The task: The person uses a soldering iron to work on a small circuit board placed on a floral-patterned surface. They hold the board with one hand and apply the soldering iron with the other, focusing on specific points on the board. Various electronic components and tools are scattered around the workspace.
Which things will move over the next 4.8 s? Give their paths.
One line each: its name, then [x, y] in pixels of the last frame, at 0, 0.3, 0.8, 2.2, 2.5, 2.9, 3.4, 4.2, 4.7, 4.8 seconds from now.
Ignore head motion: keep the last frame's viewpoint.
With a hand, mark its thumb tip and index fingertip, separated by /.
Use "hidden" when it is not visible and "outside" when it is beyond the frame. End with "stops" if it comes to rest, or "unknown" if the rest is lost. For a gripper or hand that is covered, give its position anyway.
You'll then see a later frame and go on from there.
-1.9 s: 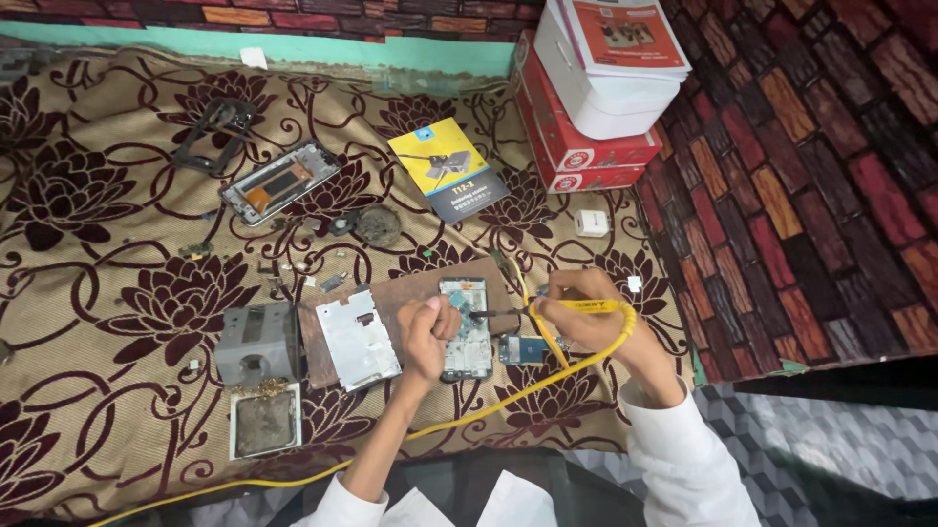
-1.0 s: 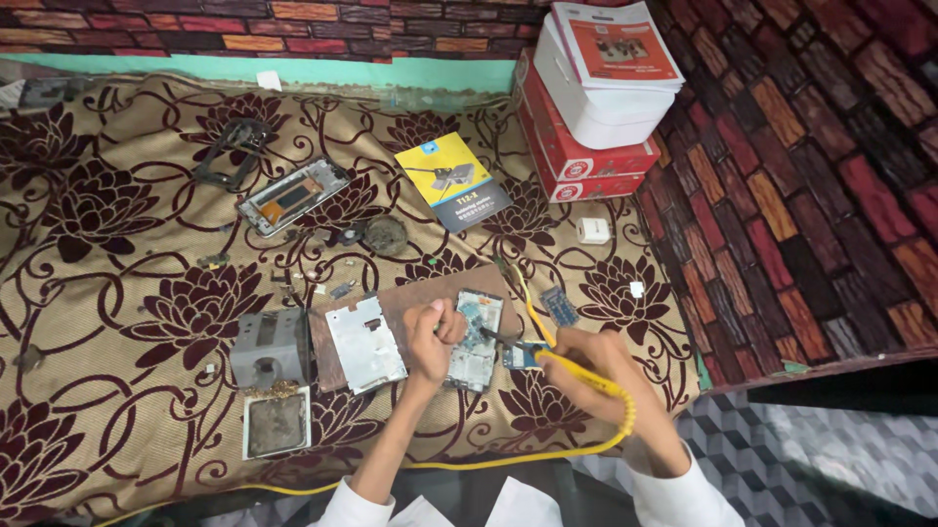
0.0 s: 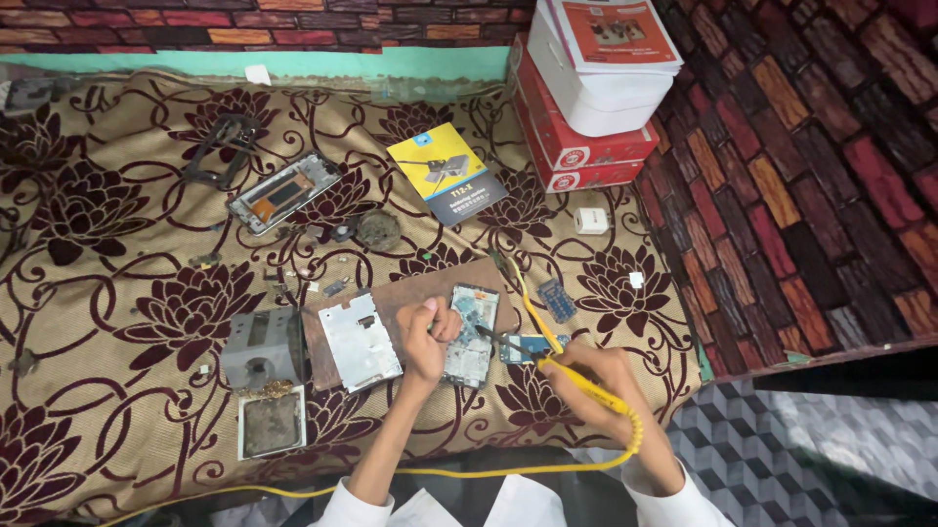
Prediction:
yellow soldering iron: [551, 366] [539, 378] [561, 351] [556, 357] [565, 350] [558, 353] [562, 341] [543, 366] [532, 385] [533, 385]
right hand: [549, 373]/[559, 378] [535, 386]/[545, 388] [562, 347]/[573, 371] [560, 372]/[565, 362] [563, 352]/[575, 369] [560, 368]/[567, 361] [558, 338]/[570, 357] [543, 366]/[552, 379] [531, 386]/[545, 401] [531, 385]/[544, 401]

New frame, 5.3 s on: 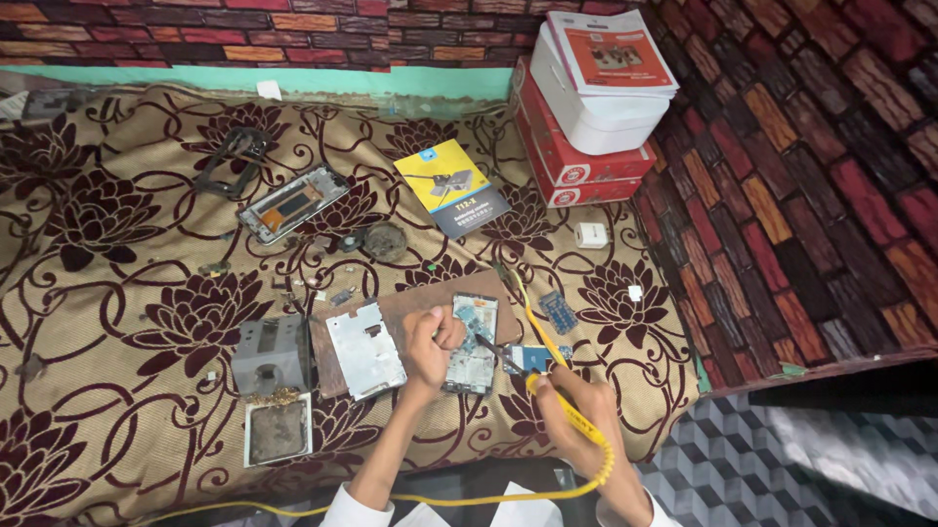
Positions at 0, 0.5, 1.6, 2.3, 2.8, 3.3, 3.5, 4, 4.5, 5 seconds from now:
yellow soldering iron: [539, 386] [525, 410] [541, 391] [542, 390] [542, 391] [550, 363] [548, 347] [559, 371] [556, 368] [532, 307]
right hand: [538, 387]/[548, 404] [519, 419]/[528, 423] [544, 397]/[543, 397] [546, 394]/[546, 399] [547, 393]/[545, 396] [550, 360]/[560, 378] [548, 342]/[549, 360] [563, 370]/[565, 383] [557, 369]/[563, 380] [529, 304]/[535, 312]

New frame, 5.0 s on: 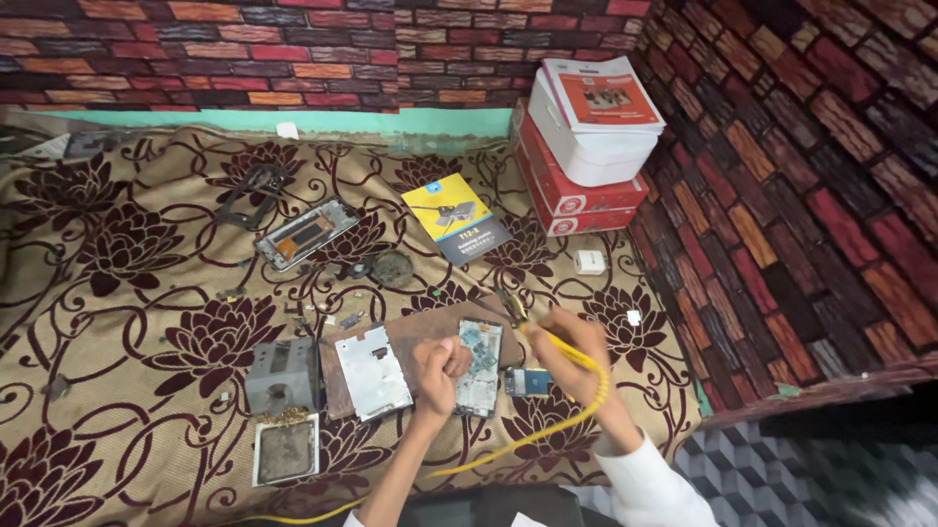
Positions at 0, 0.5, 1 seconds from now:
yellow soldering iron: [533, 332] [453, 284] [453, 280]
round dark flux tin: [391, 269] [391, 269] [414, 272]
right hand: [531, 329]/[536, 337] [446, 283]/[455, 285] [446, 281]/[456, 279]

